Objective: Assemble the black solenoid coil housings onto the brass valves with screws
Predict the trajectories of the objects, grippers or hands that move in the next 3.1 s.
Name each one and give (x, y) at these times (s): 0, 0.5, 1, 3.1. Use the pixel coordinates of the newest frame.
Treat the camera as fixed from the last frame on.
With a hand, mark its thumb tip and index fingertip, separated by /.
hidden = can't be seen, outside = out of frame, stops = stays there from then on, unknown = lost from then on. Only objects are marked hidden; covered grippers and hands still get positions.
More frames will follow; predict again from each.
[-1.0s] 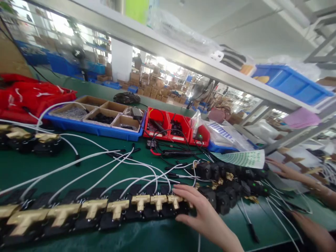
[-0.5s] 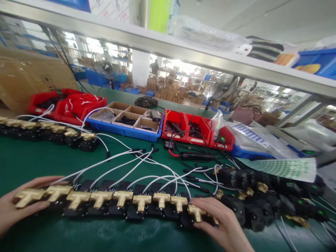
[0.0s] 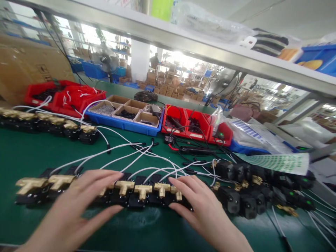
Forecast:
brass valve with black coil housing: (60, 185) (60, 185) (54, 185) (77, 212)
brass valve with black coil housing: (124, 191) (123, 201) (114, 208) hidden
brass valve with black coil housing: (142, 195) (144, 209) (135, 213) hidden
brass valve with black coil housing: (162, 193) (160, 207) (157, 211) (166, 210)
brass valve with black coil housing: (177, 195) (193, 207) stops
brass valve with black coil housing: (203, 207) (213, 209) (213, 209) (203, 210)
left hand: (128, 205)/(132, 177) (138, 216)/(144, 200) (75, 179)/(84, 165) (156, 220)/(154, 197)
right hand: (175, 204)/(171, 181) (158, 214)/(157, 206) (145, 213)/(144, 188) (204, 213)/(196, 201)

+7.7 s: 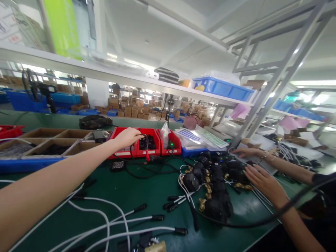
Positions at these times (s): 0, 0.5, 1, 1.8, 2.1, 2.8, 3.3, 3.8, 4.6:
brass valve with black coil housing: (154, 248) hidden hidden hidden hidden outside stops
large black electric screwdriver: hidden hidden hidden (249, 213) (246, 250) outside outside (180, 248) outside
left hand: (146, 138)/(139, 142) (137, 127)/(135, 129) (146, 135)/(142, 136) outside outside outside outside outside outside

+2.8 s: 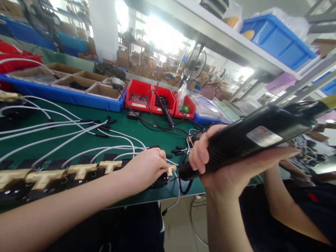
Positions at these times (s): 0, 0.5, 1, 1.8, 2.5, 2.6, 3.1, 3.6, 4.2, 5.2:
brass valve with black coil housing: (167, 174) (168, 175) (168, 175) (168, 175) (161, 179) (161, 179) (161, 178) (161, 179) (157, 178) (157, 177)
large black electric screwdriver: (249, 140) (224, 142) (217, 138) (227, 154) (200, 146) (198, 145) (191, 145) (196, 144) (194, 149) (189, 150)
left hand: (168, 169)/(168, 175) (167, 169)/(164, 176) (166, 169)/(165, 177) (167, 169)/(166, 177) (163, 172)/(164, 179) (163, 172)/(165, 179) (162, 171)/(165, 178) (163, 172)/(163, 178) (150, 174)/(155, 178) (151, 171)/(150, 179)
right hand: (330, 146)/(208, 140) (266, 142)/(195, 143) (220, 136)/(193, 136) (291, 133)/(204, 157) (241, 125)/(177, 151) (226, 123)/(175, 151) (211, 121)/(166, 150) (230, 131)/(172, 155) unknown

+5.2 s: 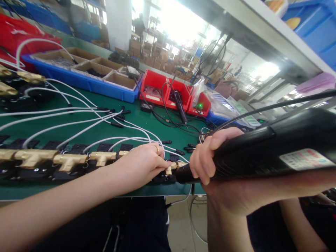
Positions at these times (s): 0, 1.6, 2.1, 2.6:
large black electric screwdriver: (265, 152) hidden hidden (211, 143)
left hand: (168, 165)/(166, 173) (163, 167)/(160, 179) unknown

